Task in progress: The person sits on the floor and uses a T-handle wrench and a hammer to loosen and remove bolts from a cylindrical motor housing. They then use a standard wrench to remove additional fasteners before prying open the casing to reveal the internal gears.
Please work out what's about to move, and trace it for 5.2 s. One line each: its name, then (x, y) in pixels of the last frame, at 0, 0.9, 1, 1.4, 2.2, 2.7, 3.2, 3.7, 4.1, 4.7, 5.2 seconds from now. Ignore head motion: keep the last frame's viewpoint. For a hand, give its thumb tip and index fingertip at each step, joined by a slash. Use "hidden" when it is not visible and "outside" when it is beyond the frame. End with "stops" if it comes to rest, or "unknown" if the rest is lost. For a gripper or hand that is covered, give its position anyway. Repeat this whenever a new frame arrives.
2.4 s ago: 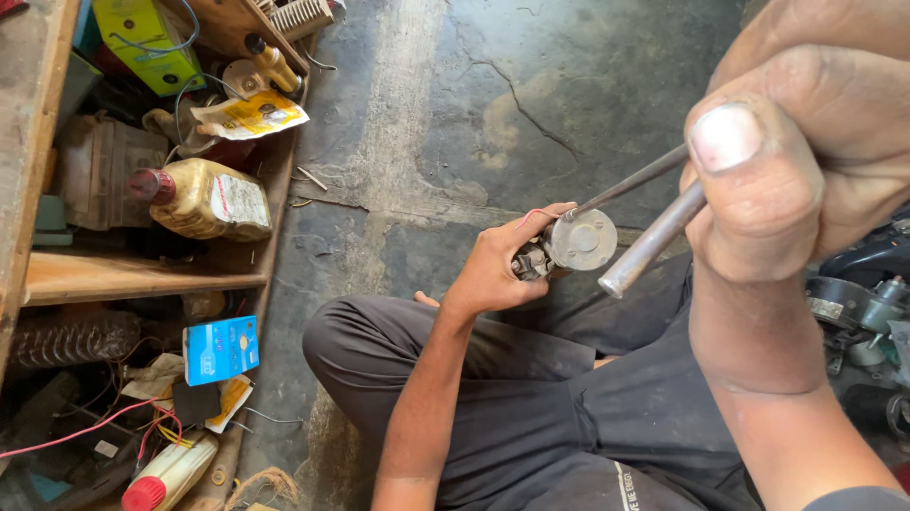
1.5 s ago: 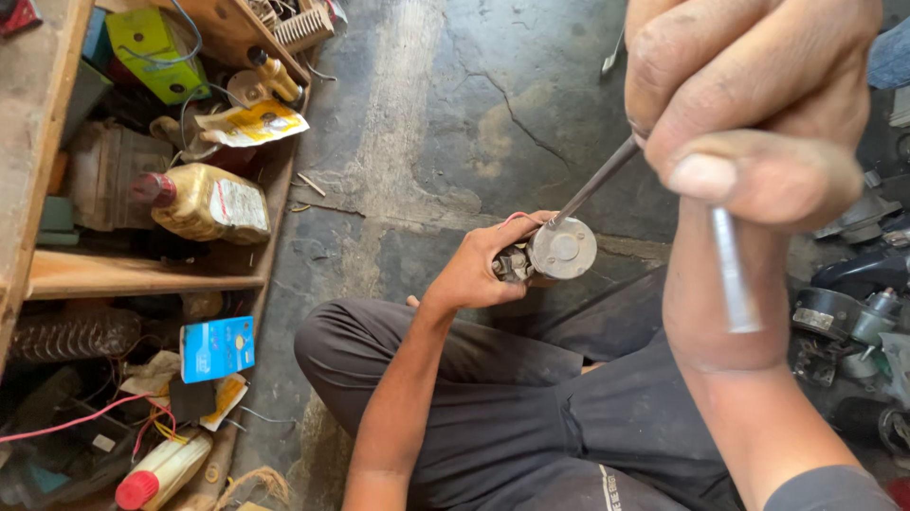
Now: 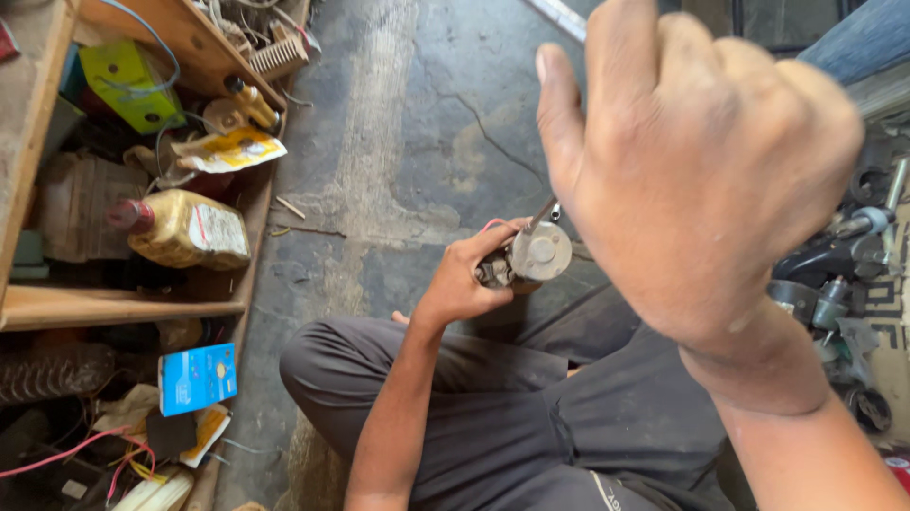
T-handle wrench: (545, 212) (560, 135) (528, 139) (606, 229) (635, 167) (624, 147) (622, 152) (628, 158) (622, 159) (605, 175) (622, 159)
left hand: (509, 286)/(527, 221) (508, 293)/(528, 224) (507, 293)/(526, 223) (506, 291)/(532, 224) (533, 274)/(543, 199) (535, 260)/(553, 209) (527, 239)/(546, 203) (529, 235)/(546, 195) stops
right hand: (592, 71)/(648, 68) (551, 165)/(597, 113) (549, 136)/(574, 94) (812, 52)/(703, 125) (737, 115)/(664, 50) (648, 118)/(671, 97) (689, 87)/(634, 102) (660, 100)/(681, 101) (681, 122)/(597, 137) (653, 154)/(608, 161) (634, 153)/(663, 118)

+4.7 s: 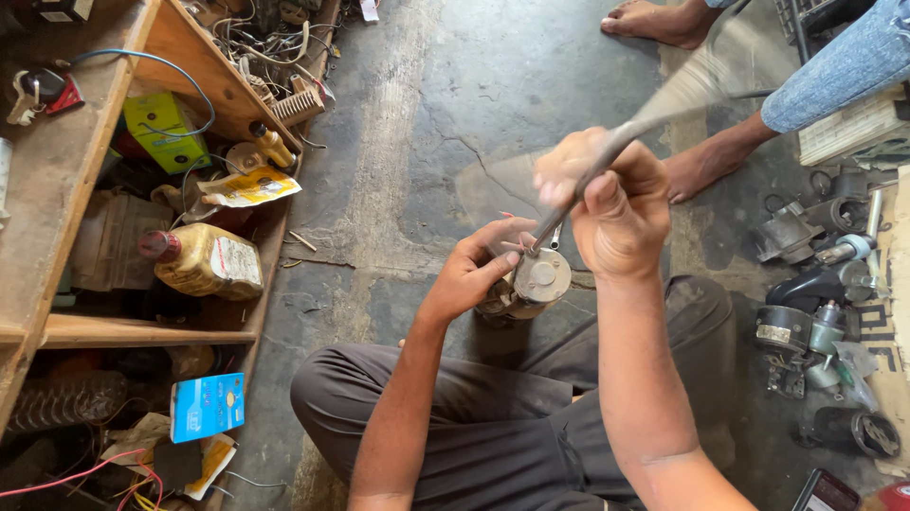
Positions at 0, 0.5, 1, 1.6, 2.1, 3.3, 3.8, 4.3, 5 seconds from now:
T-handle wrench: (572, 199) (585, 186) (586, 225) (523, 210) (572, 190) (587, 164) (583, 177) (585, 196) (582, 208)
left hand: (517, 258)/(533, 225) (520, 259)/(532, 224) (521, 257)/(529, 223) (539, 256)/(535, 243) (530, 270)/(538, 233) (528, 260)/(537, 233) stops
right hand: (606, 179)/(574, 188) (592, 179)/(614, 153) (621, 155)/(590, 162) (544, 223)/(545, 199) (582, 195)/(567, 187) (581, 176)/(598, 160) (614, 169)/(591, 153) (607, 168)/(566, 180) (586, 177)/(561, 199)

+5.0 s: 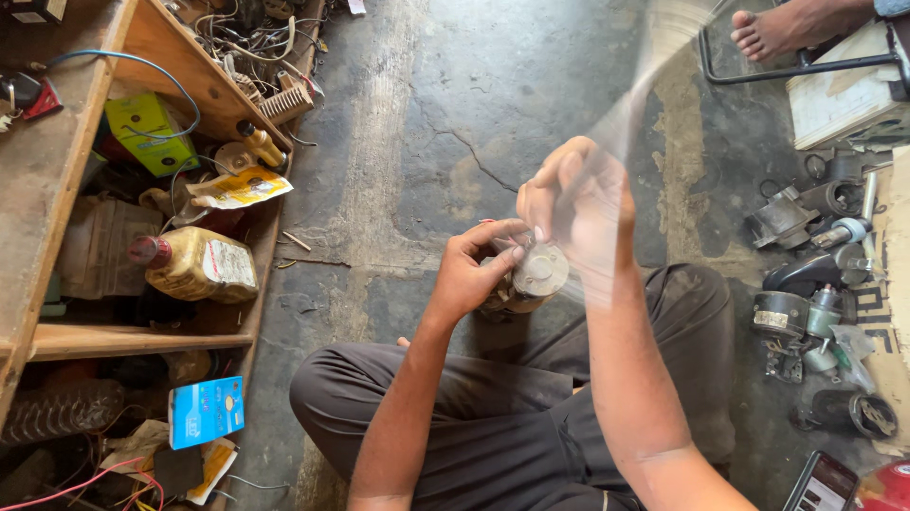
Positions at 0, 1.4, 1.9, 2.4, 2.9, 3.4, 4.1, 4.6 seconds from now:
T-handle wrench: (572, 196) (602, 170) (576, 167) (575, 169) (585, 173) (666, 241) (574, 282) (503, 237)
right hand: (575, 165)/(551, 188) (587, 175)/(597, 169) (626, 151)/(569, 164) (605, 158)/(558, 180) (636, 138)/(609, 144) (894, 208)/(787, 200) (586, 247)/(601, 233) (543, 257)/(539, 232)

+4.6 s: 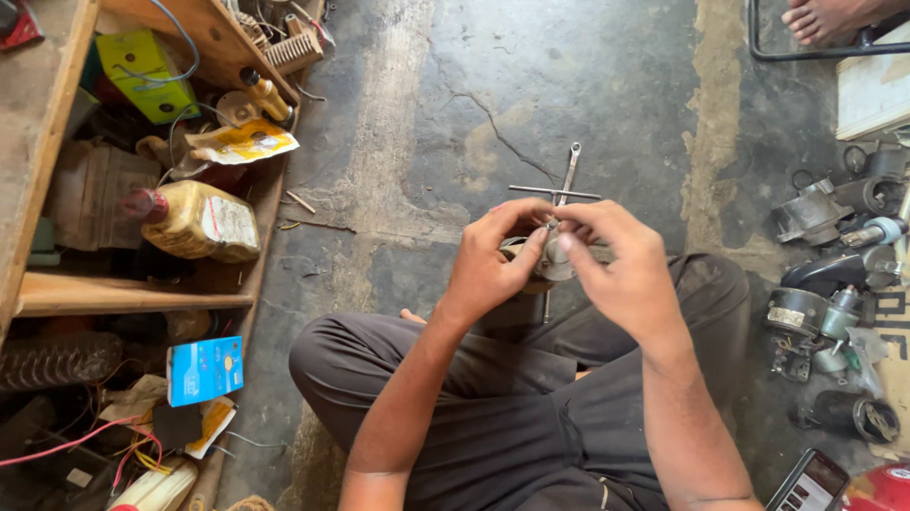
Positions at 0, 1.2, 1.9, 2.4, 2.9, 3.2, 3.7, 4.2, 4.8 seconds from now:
double-ended ring wrench: (570, 175) (570, 175) (570, 175) (570, 175) (570, 175) (570, 175) (570, 175) (574, 200) (713, 254)
long bolt with red wire: hidden hidden (543, 225) (541, 223) (697, 149) (655, 199) (628, 181) stops
left hand: (542, 232)/(544, 206) (552, 246)/(546, 205) (560, 252)/(545, 172) (573, 289)/(519, 198) (577, 291)/(533, 189) (539, 282)/(537, 202) (528, 281)/(507, 234) (538, 282)/(512, 248) (546, 275)/(511, 254)
right hand: (567, 233)/(567, 206) (552, 229)/(555, 211) (552, 223)/(558, 215) (556, 223)/(558, 211) (760, 131)/(751, 134) (675, 181)/(669, 185) (584, 202)/(591, 191) (598, 204)/(605, 193) (680, 287)/(686, 242)

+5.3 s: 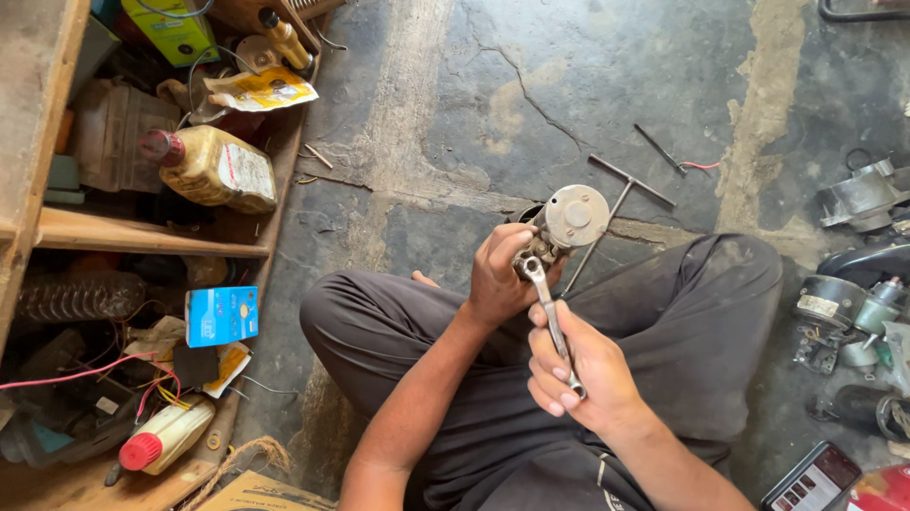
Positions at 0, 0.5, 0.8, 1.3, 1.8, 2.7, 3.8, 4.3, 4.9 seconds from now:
cylindrical metal starter motor: (566, 224) (573, 221) (570, 223) (569, 226) (563, 232) (585, 241) (572, 232) (576, 235) (580, 232)
double-ended ring wrench: (555, 326) (532, 288) (519, 270) (525, 296) outside outside (606, 344) (591, 360) (713, 404)
left hand: (566, 261)/(523, 236) (560, 265)/(544, 243) (564, 275)/(542, 245) (563, 270)/(541, 245) (565, 278)/(536, 260) (571, 282)/(557, 267) (571, 269)/(547, 201) (572, 273)/(550, 204) (577, 274)/(561, 253)
right hand: (567, 303)/(540, 323) (565, 290)/(539, 302) (566, 285)/(538, 302) (566, 287)/(548, 317) (569, 326)/(572, 289) (565, 340)/(565, 288) (571, 334)/(564, 274) (576, 334)/(576, 289) (584, 286)/(561, 311)

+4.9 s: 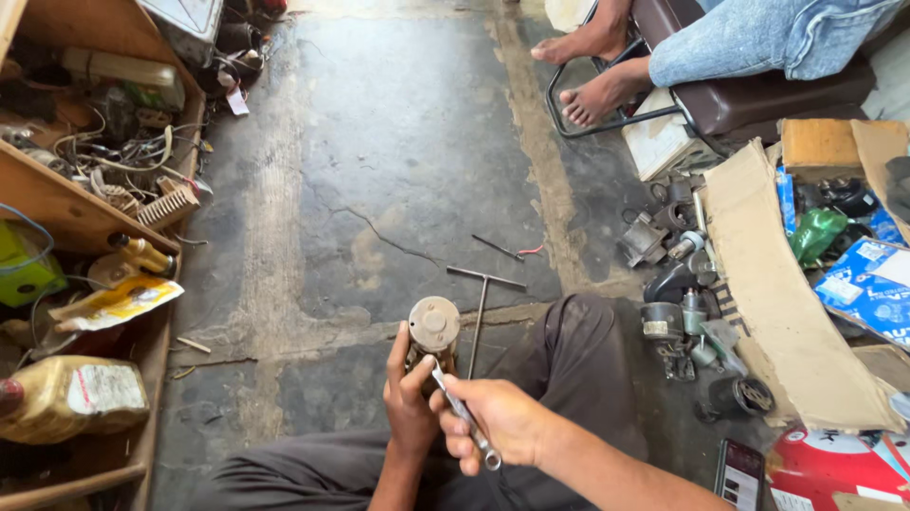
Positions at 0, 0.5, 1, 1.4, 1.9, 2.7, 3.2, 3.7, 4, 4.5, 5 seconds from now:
cylindrical metal starter motor: (432, 335) (435, 335) (434, 331) (442, 355) (427, 342) (430, 341) stops
double-ended ring wrench: (464, 414) (463, 400) (464, 389) (443, 390) (461, 418) (461, 401) (416, 426) (388, 411) (388, 405) (448, 411) (424, 417)
left hand: (448, 371)/(422, 358) (460, 365)/(421, 349) (471, 366)/(422, 345) (441, 378)/(423, 358) (426, 371)/(402, 349) (430, 370)/(403, 344) (427, 369)/(403, 340) (419, 367)/(404, 345) (427, 365)/(406, 350) stops
right hand: (453, 378)/(443, 408) (446, 370)/(465, 407) (443, 366)/(472, 399) (440, 390)/(479, 408) (450, 388)/(440, 418) (438, 366)/(442, 398) (421, 390)/(410, 415) (409, 377)/(385, 398) (411, 370)/(384, 394) (434, 376)/(438, 406) (424, 380)/(417, 408)

